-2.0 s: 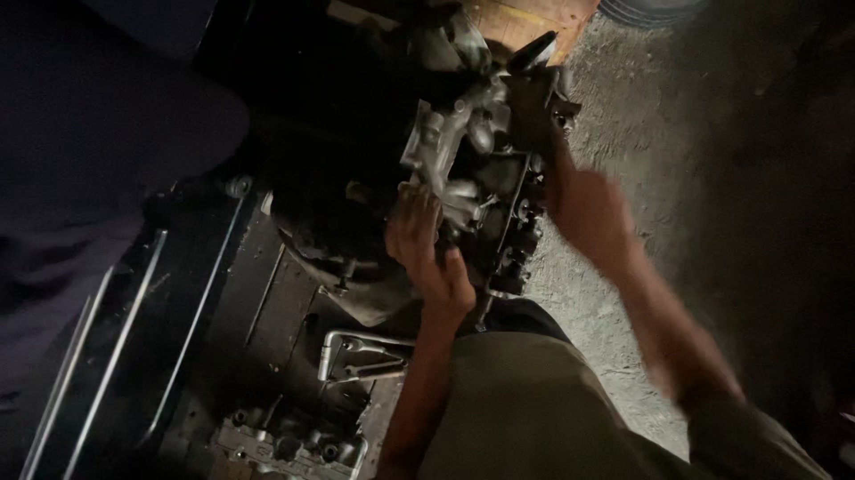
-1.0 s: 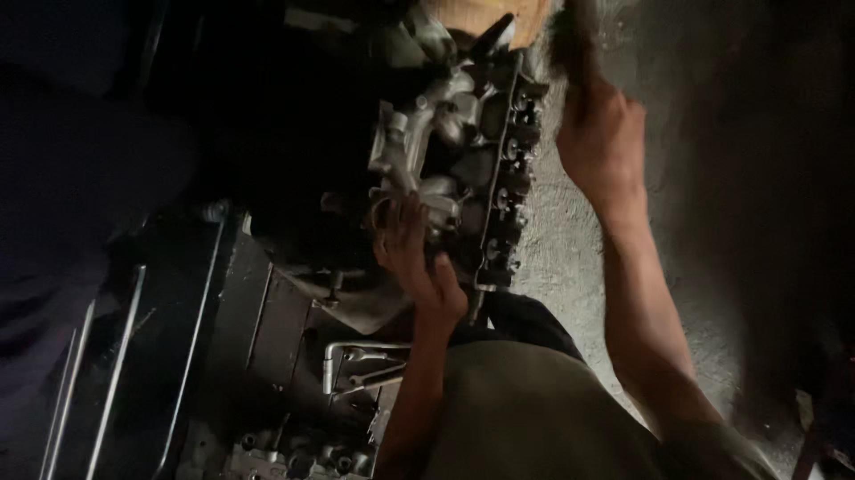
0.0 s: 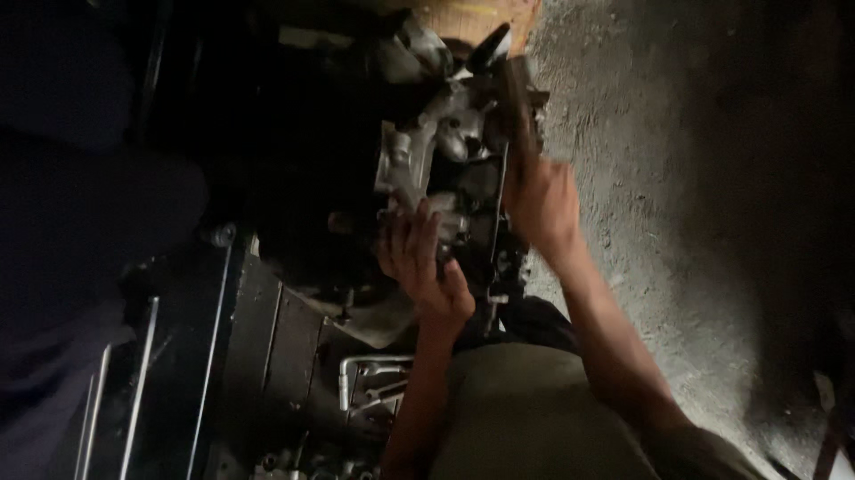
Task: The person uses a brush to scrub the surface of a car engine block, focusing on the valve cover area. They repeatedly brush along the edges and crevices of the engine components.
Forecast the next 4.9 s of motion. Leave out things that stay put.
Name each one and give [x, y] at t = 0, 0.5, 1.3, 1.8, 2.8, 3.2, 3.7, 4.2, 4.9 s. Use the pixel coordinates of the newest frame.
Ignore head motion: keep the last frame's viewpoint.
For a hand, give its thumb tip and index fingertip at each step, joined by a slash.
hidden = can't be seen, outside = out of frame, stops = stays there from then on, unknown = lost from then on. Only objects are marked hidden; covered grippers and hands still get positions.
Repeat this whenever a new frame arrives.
wooden-handled wire brush: [524, 127] [537, 91] [596, 101] [598, 98] [615, 50] [588, 63] [592, 66] [572, 74] [539, 17]
left hand: [449, 258]/[433, 214] [443, 251]/[429, 207] [577, 236]/[549, 206] [639, 162]/[606, 138] [623, 189]/[596, 177] [623, 186]/[599, 174] [633, 184]/[607, 170] [634, 182]/[607, 169] [629, 125]/[596, 128]
right hand: [516, 156]/[529, 111] [553, 119]/[542, 100] [610, 113]/[598, 106] [614, 105]/[601, 103] [643, 55]/[612, 49] [608, 65]/[582, 66] [616, 68]/[588, 68] [592, 77]/[580, 78] [553, 12]/[527, 24]

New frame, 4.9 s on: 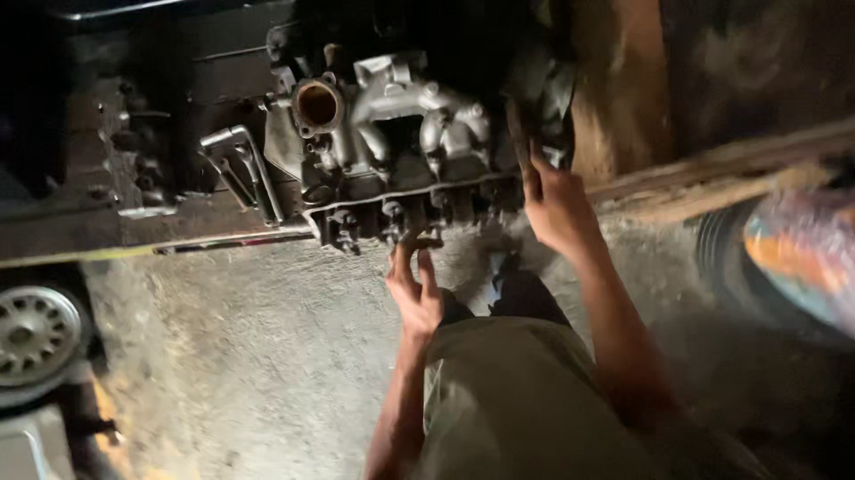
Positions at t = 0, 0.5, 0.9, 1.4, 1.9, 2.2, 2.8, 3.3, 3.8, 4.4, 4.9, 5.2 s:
wooden-handled wire brush: [524, 153] [500, 126] [490, 122] [512, 147] [510, 131] [476, 94] [484, 103] [481, 98] [484, 128] [511, 77] [504, 78] [539, 60]
left hand: [422, 249]/[419, 223] [422, 251]/[421, 229] [424, 261]/[422, 237] [421, 266]/[419, 242] [414, 275]/[412, 251] [426, 261]/[425, 237] [421, 259]/[418, 235] [424, 262]/[419, 238] [425, 260]/[422, 237] [416, 268]/[416, 244] [413, 273]/[413, 249] [407, 281]/[405, 257]
right hand: [525, 163]/[520, 145] [494, 144]/[494, 111] [494, 138]/[489, 123] [520, 163]/[513, 131] [526, 151]/[527, 117] [486, 106]/[488, 100] [499, 126]/[505, 108] [484, 120]/[491, 97] [488, 146]/[493, 123] [514, 109]/[527, 75] [514, 102]/[535, 67] [554, 96]/[568, 82]

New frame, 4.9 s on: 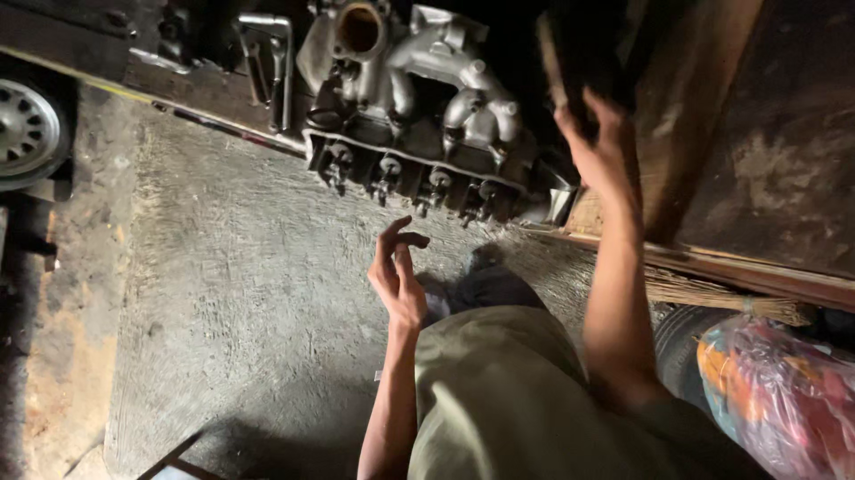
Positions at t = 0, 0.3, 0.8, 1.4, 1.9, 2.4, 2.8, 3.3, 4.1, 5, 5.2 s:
wooden-handled wire brush: [557, 77] [599, 76] [495, 95] [503, 139] [508, 130] [493, 135] [498, 135] [477, 136] [481, 140] [498, 54] [475, 85]
left hand: [399, 242]/[406, 217] [391, 248]/[396, 223] [389, 249]/[397, 224] [385, 242]/[395, 216] [385, 238]/[395, 212] [385, 235]/[397, 209] [382, 235]/[394, 210] [380, 225]/[394, 203] [373, 221]/[387, 200] [369, 213]/[381, 192] [374, 215]/[386, 191]
right hand: [558, 107]/[591, 78] [597, 120]/[615, 109] [515, 140]/[510, 94] [520, 171]/[512, 129] [519, 159]/[519, 118] [495, 162]/[504, 106] [490, 148]/[508, 109] [472, 146]/[492, 116] [482, 176]/[491, 122] [492, 103]/[514, 52] [469, 121]/[491, 69]

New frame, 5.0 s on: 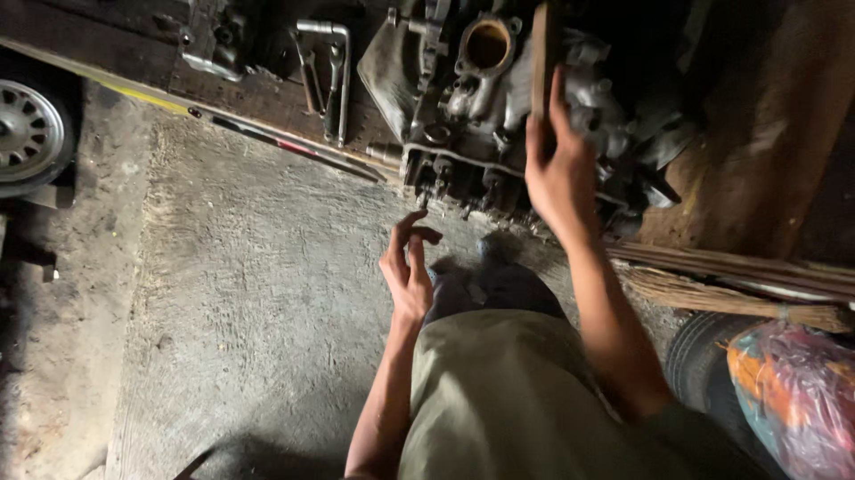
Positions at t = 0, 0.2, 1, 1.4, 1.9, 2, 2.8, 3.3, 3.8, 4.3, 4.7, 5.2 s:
wooden-handled wire brush: [542, 80] [522, 110] [526, 126] [523, 100] [534, 70] [527, 45] [524, 66] [507, 68] [538, 71] [555, 73] [567, 65] [531, 71]
left hand: [413, 233]/[423, 211] [419, 234]/[428, 210] [409, 218]/[413, 192] [410, 212]/[415, 187] [413, 202]/[417, 174] [413, 199]/[415, 171] [427, 173]/[428, 154] [427, 160]/[436, 143] [427, 155]/[435, 139] [451, 144]/[430, 101] [438, 148]/[410, 106] [438, 146]/[412, 104]
right hand: [534, 126]/[557, 78] [515, 144]/[539, 95] [519, 159]/[544, 111] [515, 144]/[538, 92] [528, 97]/[527, 36] [531, 75]/[527, 19] [543, 101]/[520, 52] [550, 98]/[521, 56] [585, 103]/[549, 60] [614, 80]/[568, 63] [593, 74]/[557, 57] [566, 78]/[545, 63]

